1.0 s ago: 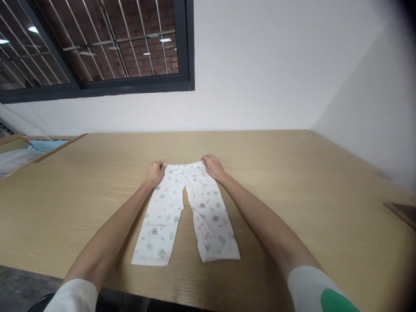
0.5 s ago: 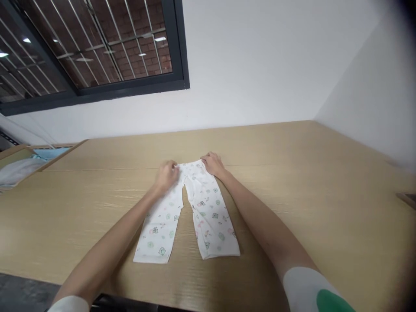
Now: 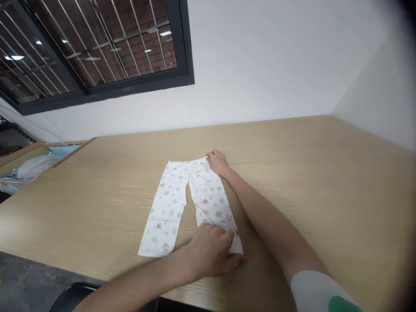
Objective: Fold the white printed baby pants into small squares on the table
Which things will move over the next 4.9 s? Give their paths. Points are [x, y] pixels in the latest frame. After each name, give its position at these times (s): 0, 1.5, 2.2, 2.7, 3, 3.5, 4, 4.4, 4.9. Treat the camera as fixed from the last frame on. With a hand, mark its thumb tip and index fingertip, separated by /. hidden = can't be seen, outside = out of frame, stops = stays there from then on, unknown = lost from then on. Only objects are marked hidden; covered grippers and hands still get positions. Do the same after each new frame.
white printed baby pants: [189, 204] [170, 210] [165, 209] [161, 208] [161, 208] [161, 208] [161, 208] [161, 208] [168, 252]
left hand: [243, 261]/[228, 246] [170, 253]/[178, 278] [140, 253]/[136, 264] [167, 270]/[170, 254] [167, 269]/[168, 247] [166, 269]/[167, 245] [160, 267]/[161, 244] [158, 291]/[161, 261] outside
right hand: [207, 157]/[207, 156] [188, 151]/[191, 148] [161, 159]/[162, 157] [128, 271]/[116, 250] [148, 231]/[140, 215] [163, 181]/[163, 170] [169, 172]/[164, 166] [165, 281]/[172, 259] outside

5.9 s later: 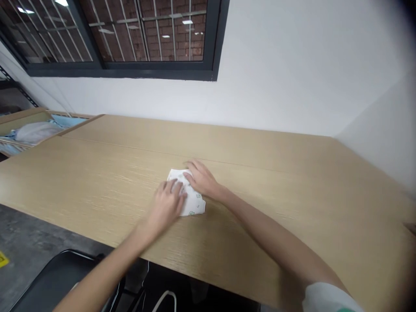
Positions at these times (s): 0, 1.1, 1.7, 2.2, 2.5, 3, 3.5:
white printed baby pants: [187, 193] [184, 195] [180, 184] [181, 180] [183, 181] [183, 178] [188, 182]
left hand: [183, 195]/[184, 185] [171, 218]/[176, 210] [170, 192]/[166, 180] [174, 178]/[175, 167] [179, 191]/[175, 174] [182, 187]/[180, 175] [185, 179]/[181, 176]
right hand: [184, 174]/[181, 167] [183, 189]/[179, 181] [193, 180]/[193, 180] [187, 177]/[186, 163] [189, 188]/[187, 172] [192, 188]/[187, 171] [187, 163]/[191, 156]

